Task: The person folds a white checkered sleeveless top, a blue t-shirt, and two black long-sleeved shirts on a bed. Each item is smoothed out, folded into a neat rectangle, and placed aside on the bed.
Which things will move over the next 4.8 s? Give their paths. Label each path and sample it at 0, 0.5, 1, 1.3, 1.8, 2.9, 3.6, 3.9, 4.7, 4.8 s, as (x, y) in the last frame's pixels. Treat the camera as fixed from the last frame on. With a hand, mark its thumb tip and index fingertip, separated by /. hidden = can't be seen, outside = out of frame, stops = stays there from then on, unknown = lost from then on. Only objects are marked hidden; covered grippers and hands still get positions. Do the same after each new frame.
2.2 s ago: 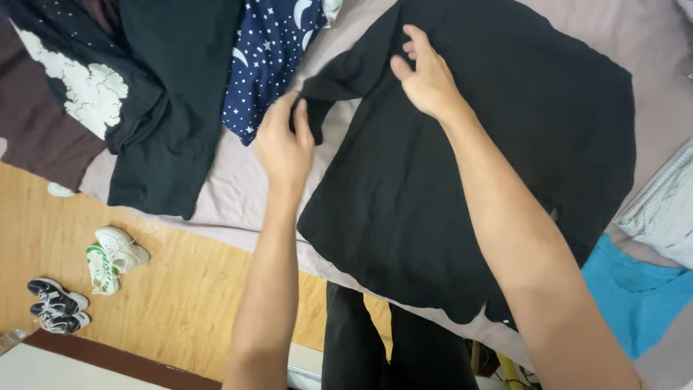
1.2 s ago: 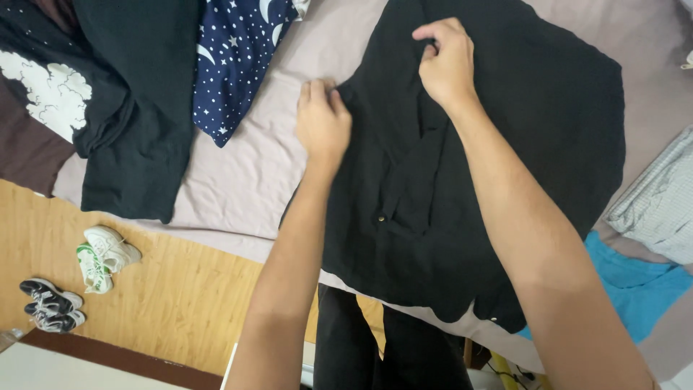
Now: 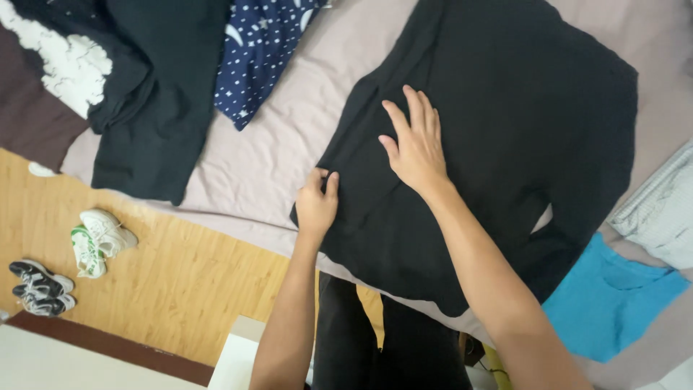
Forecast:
black long-sleeved shirt with neck strap: (476, 146) (482, 144) (489, 148) (479, 147) (499, 149) (456, 145) (459, 140) (464, 142) stops
left hand: (336, 172)/(330, 174) (327, 175)/(321, 173) (425, 182)/(421, 158) (517, 203)/(530, 174) (562, 168)/(557, 151) (469, 206)/(467, 197) (469, 209)/(466, 204) (433, 177)/(429, 171) (466, 170)/(450, 158) (474, 165)/(462, 150)
right hand: (387, 135)/(389, 101) (384, 94)/(385, 55) (540, 134)/(565, 107) (611, 165)/(642, 150) (599, 173)/(609, 172) (497, 236)/(519, 227) (474, 283)/(481, 263) (495, 216)/(502, 211) (537, 180)/(549, 172) (533, 160)/(552, 140)

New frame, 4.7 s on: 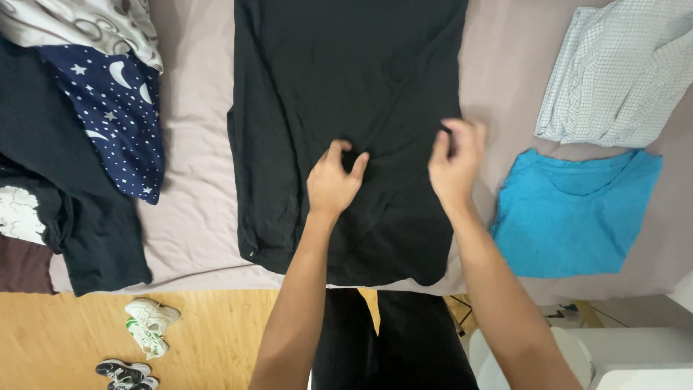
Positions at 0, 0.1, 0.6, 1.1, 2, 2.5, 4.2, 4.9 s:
black long-sleeved shirt with neck strap: (346, 130) (348, 124) (355, 128) (366, 130) (361, 134) (350, 138) (362, 135) (375, 135)
left hand: (363, 154)/(346, 148) (371, 145)/(357, 135) (370, 174)/(346, 156) (392, 222)/(395, 194) (457, 280)/(448, 250) (313, 205)/(310, 195) (368, 238)/(357, 220) (299, 162)/(286, 144)
right hand: (444, 132)/(450, 120) (426, 116)/(431, 90) (428, 85)/(454, 41) (417, 162)/(425, 129) (457, 173)/(464, 157) (414, 168)/(410, 152) (349, 56)/(329, 21) outside

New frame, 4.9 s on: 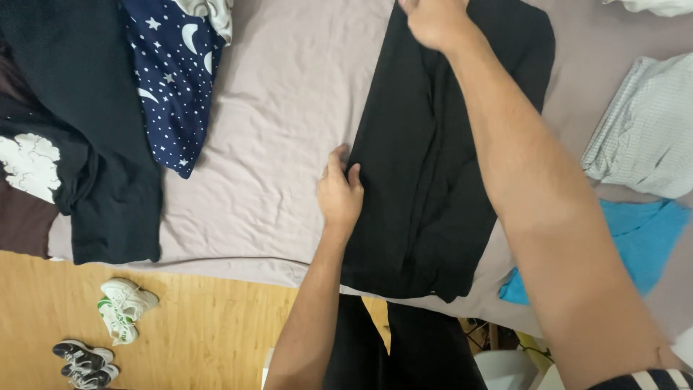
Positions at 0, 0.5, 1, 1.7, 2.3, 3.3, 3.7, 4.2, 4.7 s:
black long-sleeved shirt with neck strap: (439, 146) (438, 148) (437, 149) (434, 148) (419, 154) (403, 144) (416, 144) (422, 147) (414, 152)
left hand: (356, 166)/(344, 147) (404, 243)/(407, 211) (483, 196)/(493, 172) (492, 165)/(481, 148) (441, 149)/(424, 122) (392, 149)/(389, 136) (388, 202)/(370, 176) (372, 254)/(347, 227) (361, 273)/(362, 265)
right hand: outside/(409, 6) (438, 93)/(454, 48) (490, 209)/(516, 199) (447, 289)/(467, 252) (379, 286)/(395, 238) (465, 39)/(469, 39) (446, 176)/(476, 152) (415, 261)/(427, 233) (424, 277)/(420, 259)

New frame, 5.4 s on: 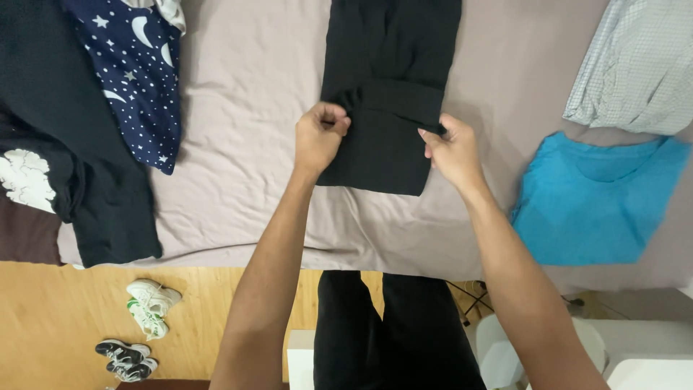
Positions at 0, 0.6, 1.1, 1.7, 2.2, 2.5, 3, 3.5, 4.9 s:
black long-sleeved shirt with neck strap: (384, 92) (390, 93) (390, 93) (385, 139) (375, 123) (375, 123) (383, 130) (465, 210) outside
left hand: (346, 115)/(343, 109) (350, 191)/(381, 136) (348, 211)/(370, 170) (345, 170)/(356, 153) (352, 141)/(348, 117) (351, 161)/(348, 136) (334, 203)/(330, 187) (410, 236)/(399, 195) (603, 4)/outside
right hand: (421, 131)/(422, 131) (394, 196)/(387, 156) (418, 207)/(404, 164) (426, 165)/(416, 150) (383, 149)/(379, 115) (378, 173)/(387, 129) (386, 180)/(369, 139) (492, 240)/(485, 194) outside

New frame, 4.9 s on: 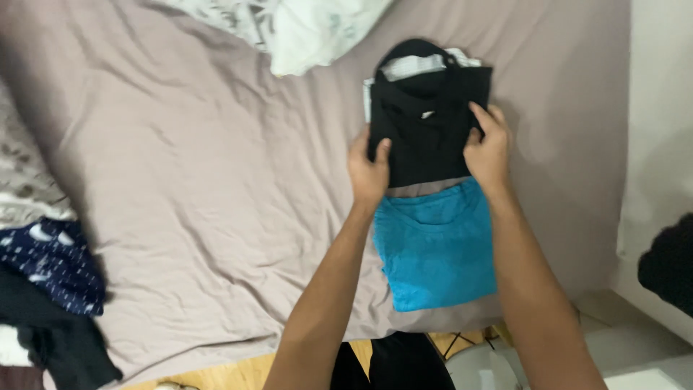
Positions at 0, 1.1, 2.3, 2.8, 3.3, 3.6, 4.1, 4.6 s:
black long-sleeved shirt with neck strap: (428, 125) (433, 247) stops
black long-sleeved crew-neck shirt: (49, 336) (49, 336) outside outside hidden hidden hidden hidden
left hand: (388, 141)/(372, 121) (66, 368)/(56, 356) outside unknown
right hand: (479, 132)/(476, 103) (66, 335)/(38, 330) outside unknown

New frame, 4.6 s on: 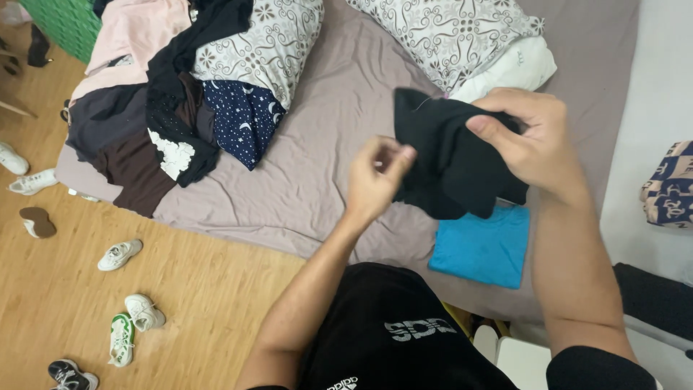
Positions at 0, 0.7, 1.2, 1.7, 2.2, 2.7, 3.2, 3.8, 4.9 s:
black long-sleeved crew-neck shirt: (455, 157) (388, 136) (377, 103) (400, 158) (359, 118) (369, 149) (378, 142) (382, 132) (388, 131)
left hand: (407, 149)/(390, 149) (295, 81)/(311, 90) (208, 47)/(231, 55) (354, 142)/(360, 127) (241, 117)/(251, 85) (198, 118)/(205, 111) (253, 28)/(242, 24) (345, 49)/(343, 51) (295, 98)/(287, 85)
right hand: (469, 123)/(474, 120) (478, 122)/(473, 121) (508, 94)/(516, 89) (428, 118)/(419, 110) (491, 102)/(488, 84) (526, 150)/(524, 156) (524, 108)/(533, 106) (447, 83)/(450, 81) (349, 101)/(341, 89)

